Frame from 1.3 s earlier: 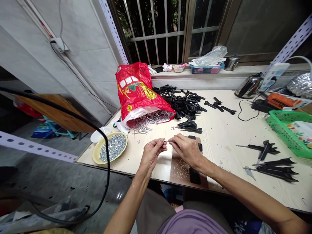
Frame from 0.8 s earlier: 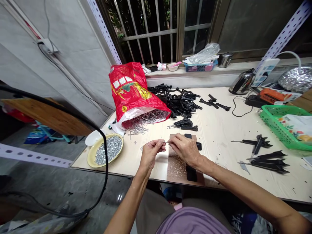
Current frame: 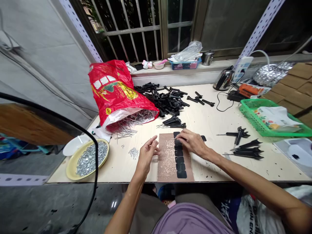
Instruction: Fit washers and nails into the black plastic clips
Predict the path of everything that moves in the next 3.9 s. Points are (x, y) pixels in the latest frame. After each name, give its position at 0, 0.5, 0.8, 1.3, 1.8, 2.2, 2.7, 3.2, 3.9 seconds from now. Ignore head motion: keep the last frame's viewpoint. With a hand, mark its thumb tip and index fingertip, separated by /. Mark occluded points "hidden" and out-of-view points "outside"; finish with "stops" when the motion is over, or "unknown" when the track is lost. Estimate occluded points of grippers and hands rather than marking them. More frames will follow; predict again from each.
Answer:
black plastic clip with nail: (193, 138) (197, 143) (198, 141) (198, 148) (199, 148) (221, 138) stops
black plastic clip with nail: hidden hidden hidden hidden hidden hidden (174, 124) (179, 129) (178, 145)
left hand: (158, 142)/(159, 137) (169, 146)/(168, 141) (169, 146)/(168, 141) (169, 145)/(168, 141) (168, 146)/(168, 141) (167, 147)/(168, 143) (125, 149)/(125, 145) (126, 143)/(128, 143) (135, 160)/(136, 163)
right hand: (178, 139)/(176, 140) (186, 147)/(185, 149) (186, 150)/(185, 153) (188, 152)/(186, 154) (188, 154)/(186, 156) (195, 137)/(196, 138) (169, 129)/(169, 129) (174, 131)/(171, 129) (171, 146)/(164, 144)

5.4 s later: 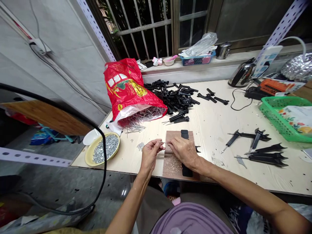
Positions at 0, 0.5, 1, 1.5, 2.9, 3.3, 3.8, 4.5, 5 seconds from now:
black plastic clip with nail: (188, 146) (189, 146) (189, 149) (189, 149) (208, 141) (206, 152) (247, 147) stops
black plastic clip with nail: hidden hidden hidden hidden hidden hidden (180, 120) (180, 123) (175, 139)
left hand: (162, 142)/(161, 140) (164, 142)/(164, 141) (163, 143)/(164, 141) (166, 143)/(165, 142) (176, 143)/(173, 139) (175, 144)/(173, 140) (167, 146)/(166, 142) (132, 143)/(132, 143) (148, 139)/(150, 139)
right hand: (170, 144)/(170, 144) (170, 144)/(171, 145) (171, 145)/(171, 145) (172, 145)/(171, 146) (195, 152)/(194, 156) (197, 153)/(195, 158) (177, 124)/(177, 126) (172, 124)/(169, 123) (159, 139)/(158, 139)

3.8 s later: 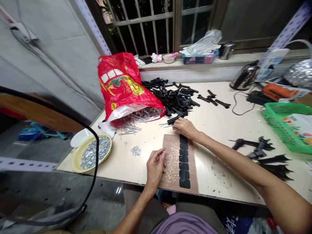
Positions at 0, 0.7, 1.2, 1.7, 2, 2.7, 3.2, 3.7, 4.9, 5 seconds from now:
black plastic clip with nail: (179, 124) (180, 127) (174, 147) (183, 148) (185, 150) (192, 151) (207, 160) (207, 160) (241, 154) (241, 154)
left hand: (163, 154)/(163, 149) (126, 147)/(126, 147) (143, 146)/(145, 146) (153, 146)/(156, 144) (156, 147)/(158, 145) (164, 150)/(165, 144) (171, 151)/(165, 143) (172, 151)/(166, 143) (141, 153)/(142, 148) (128, 153)/(130, 148)
right hand: (175, 129)/(176, 130) (170, 129)/(167, 127) (156, 148)/(154, 146) (163, 147)/(161, 146) (165, 149)/(164, 148) (176, 149)/(174, 149) (195, 160)/(191, 163) (196, 158)/(194, 161) (163, 124)/(165, 125) (164, 123)/(165, 124)

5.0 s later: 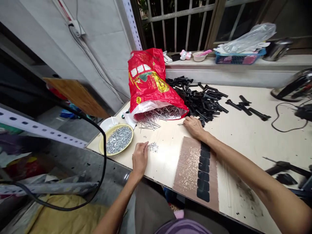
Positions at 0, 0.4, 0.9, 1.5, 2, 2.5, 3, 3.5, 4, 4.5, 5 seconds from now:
black plastic clip with nail: (193, 123) (197, 125) (200, 145) (211, 151) (213, 154) (230, 159) (229, 165) (228, 166) (227, 167) (309, 187) (309, 187)
left hand: (148, 146)/(150, 142) (145, 138)/(148, 137) (170, 141)/(171, 141) (181, 145)/(181, 144) (186, 147)/(186, 145) (195, 155)/(193, 147) (196, 157)/(194, 148) (194, 155)/(191, 148) (195, 156)/(192, 148) (192, 157)/(192, 150) (147, 142)/(149, 138)
right hand: (185, 123)/(186, 125) (188, 125)/(184, 123) (180, 145)/(178, 143) (191, 147)/(189, 145) (196, 150)/(195, 149) (212, 155)/(209, 154) (218, 168)/(216, 172) unknown

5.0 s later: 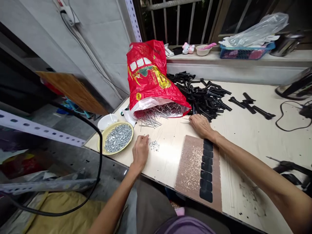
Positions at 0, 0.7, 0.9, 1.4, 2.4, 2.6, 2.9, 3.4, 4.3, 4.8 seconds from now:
black plastic clip with nail: (198, 120) (214, 156) (223, 161) (229, 166) (234, 173) (236, 174) (240, 168) (234, 171) (256, 164) (245, 179)
left hand: (148, 140)/(149, 137) (176, 144)/(175, 143) (184, 147)/(182, 146) (191, 151)/(189, 150) (196, 155)/(194, 153) (198, 156)/(195, 152) (201, 158)/(197, 154) (200, 156)/(197, 155) (203, 158)/(193, 143) (200, 157)/(193, 145)
right hand: (191, 120)/(191, 121) (188, 149)/(184, 146) (194, 151)/(191, 149) (200, 155)/(199, 154) (205, 159)/(204, 158) (207, 160)/(205, 159) (211, 160)/(207, 161) (206, 160)/(206, 158) (226, 153)/(223, 154) (223, 171)/(220, 174)

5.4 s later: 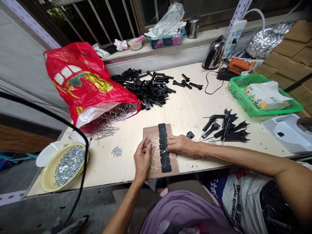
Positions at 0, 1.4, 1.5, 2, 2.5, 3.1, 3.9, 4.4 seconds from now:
bunch of black plastic clips: hidden (131, 121) (127, 122) (132, 124) (124, 121) (127, 122) (127, 121) (104, 144)
left hand: (151, 144)/(147, 137) (136, 118)/(139, 120) (132, 117)/(137, 120) (133, 118)/(135, 117) (130, 116)/(130, 113) (132, 119)/(133, 118) (129, 119)/(130, 115) (117, 143)/(114, 139)
right hand: (168, 147)/(170, 150) (148, 113)/(149, 114) (149, 117)/(150, 116) (138, 120)/(132, 117) (137, 114)/(137, 113) (151, 96)/(152, 89) (136, 124)/(133, 112) (123, 146)/(116, 144)

